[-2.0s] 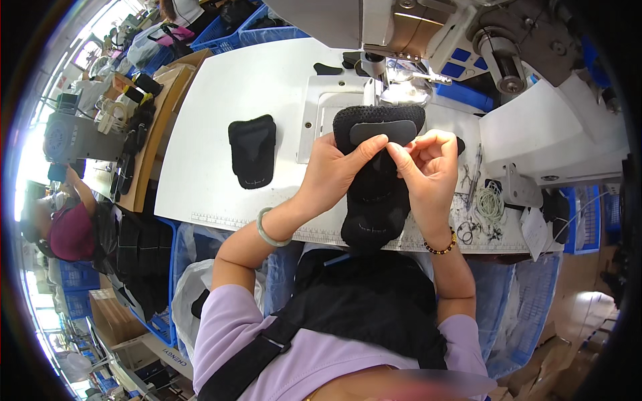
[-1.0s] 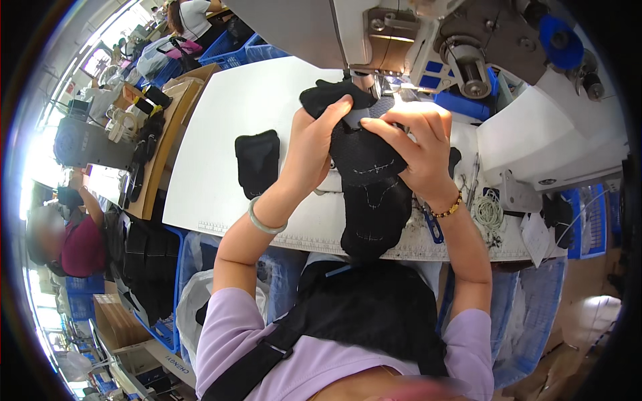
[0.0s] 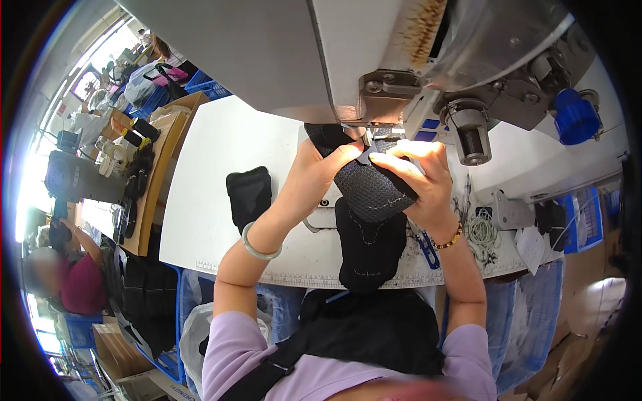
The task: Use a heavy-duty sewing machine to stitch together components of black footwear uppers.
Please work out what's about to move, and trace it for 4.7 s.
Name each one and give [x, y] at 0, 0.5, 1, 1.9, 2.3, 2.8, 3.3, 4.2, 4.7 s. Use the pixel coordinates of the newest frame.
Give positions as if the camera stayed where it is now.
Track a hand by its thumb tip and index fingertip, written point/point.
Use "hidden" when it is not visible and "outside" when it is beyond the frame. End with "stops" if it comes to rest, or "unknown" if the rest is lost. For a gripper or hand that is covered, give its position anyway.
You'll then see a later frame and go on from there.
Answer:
black mesh shoe tongue: [367, 172] [363, 162] [357, 159] [363, 156] [358, 161] [361, 166] [356, 163] [368, 168] [364, 162]
dark T-shaped patch: [361, 150] [354, 142] [340, 140] [332, 152] [341, 160] [361, 167] [356, 161] [382, 174] [368, 157]
left hand: [354, 146]/[360, 138] [350, 133]/[359, 127] [345, 137]/[355, 133] [335, 152]/[351, 148] [341, 137]/[342, 127] [357, 153]/[359, 149] [305, 176]/[302, 153] [351, 187]/[369, 169] [345, 163]/[358, 152]
right hand: [380, 183]/[377, 159] [392, 187]/[372, 166] [396, 179]/[387, 165] [422, 158]/[412, 138] [421, 152]/[424, 138] [393, 173]/[396, 164] [394, 179]/[389, 170] [406, 176]/[399, 174] [391, 179]/[383, 169]

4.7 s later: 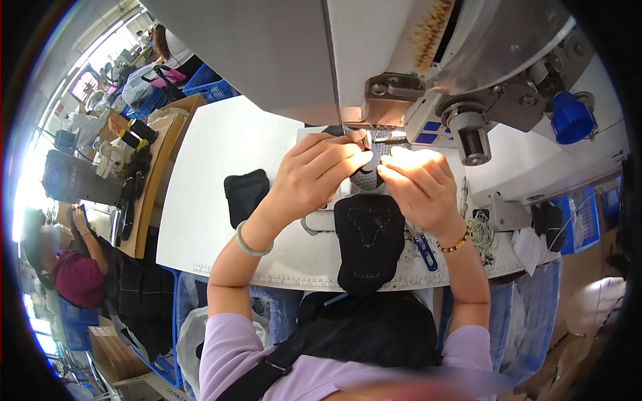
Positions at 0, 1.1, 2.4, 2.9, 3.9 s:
left hand: [346, 166]/[359, 155] [343, 155]/[352, 146] [340, 183]/[360, 160] [360, 186]/[373, 159] [344, 158]/[356, 144]
right hand: [391, 182]/[384, 172] [379, 172]/[381, 157] [370, 191]/[376, 182] [386, 192]/[387, 184] [384, 178]/[378, 165]

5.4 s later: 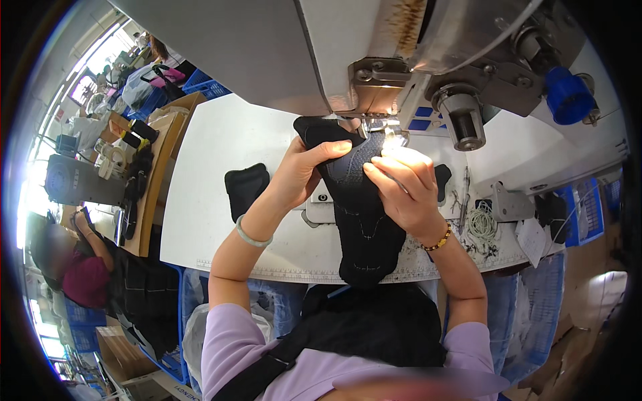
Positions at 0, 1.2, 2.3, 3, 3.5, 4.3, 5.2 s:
black mesh shoe tongue: [351, 166] [369, 167] [363, 156] [258, 191] [248, 199] stops
dark T-shaped patch: [336, 138] [348, 153] [348, 134] [279, 171] [246, 191] stops
black mesh shoe tongue: [371, 239] [371, 239] [371, 239] [371, 239] [362, 238] [370, 207] [366, 204]
dark T-shaped patch: [441, 176] hidden hidden [435, 177] [377, 206] [378, 187] [372, 182]
left hand: [343, 141]/[350, 125] [366, 150]/[360, 135] [332, 125]/[343, 120] [259, 190]/[243, 171] [355, 216]/[346, 189] [365, 183]/[375, 179] [367, 191]/[371, 180]
right hand: [376, 182]/[367, 168] [398, 176]/[393, 161] [426, 156]/[420, 147] [437, 189]/[444, 186] [380, 220]/[386, 217] [390, 197]/[400, 195] [381, 193]/[391, 199]

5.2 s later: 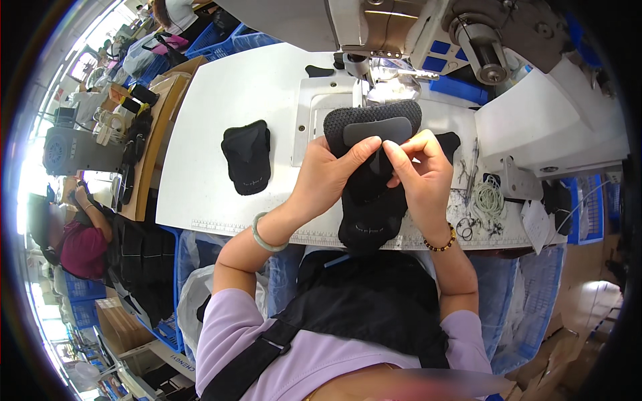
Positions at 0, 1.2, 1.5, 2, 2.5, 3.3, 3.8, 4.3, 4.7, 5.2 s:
black mesh shoe tongue: [371, 150] [362, 114] [364, 111] [370, 112] [359, 106] [355, 97] [362, 98] [366, 99] [362, 103] [358, 110]
dark T-shaped patch: [378, 134] [362, 98] [363, 97] [365, 100] [360, 94] [342, 84] [333, 89] [335, 109] [347, 109] [360, 113]
left hand: [372, 144]/[377, 135] [353, 83]/[363, 77] [353, 80]/[365, 77] [359, 97]/[361, 86] [353, 86]/[362, 82] [350, 81]/[360, 75] [349, 86]/[358, 85] [352, 100]/[355, 90] [331, 82]/[345, 76] [355, 98]/[359, 100]
right hand: [387, 148]/[397, 156] [379, 134]/[380, 104] [379, 132]/[381, 103] [393, 131]/[386, 109] [389, 134]/[379, 105] [388, 132]/[379, 117] [415, 118]/[402, 105] [427, 102]/[417, 88] [417, 91]/[418, 80] [420, 112]/[403, 135]

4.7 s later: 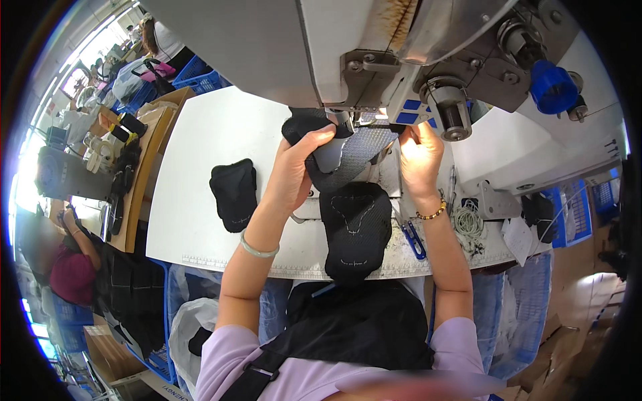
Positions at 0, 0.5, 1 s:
dark T-shaped patch: [329, 151] [341, 157] [340, 152]
left hand: [314, 127]/[327, 120] [336, 143]/[340, 145] [295, 162]/[298, 154]
right hand: [395, 129]/[395, 118] [397, 152]/[382, 174] [383, 169]/[372, 159]

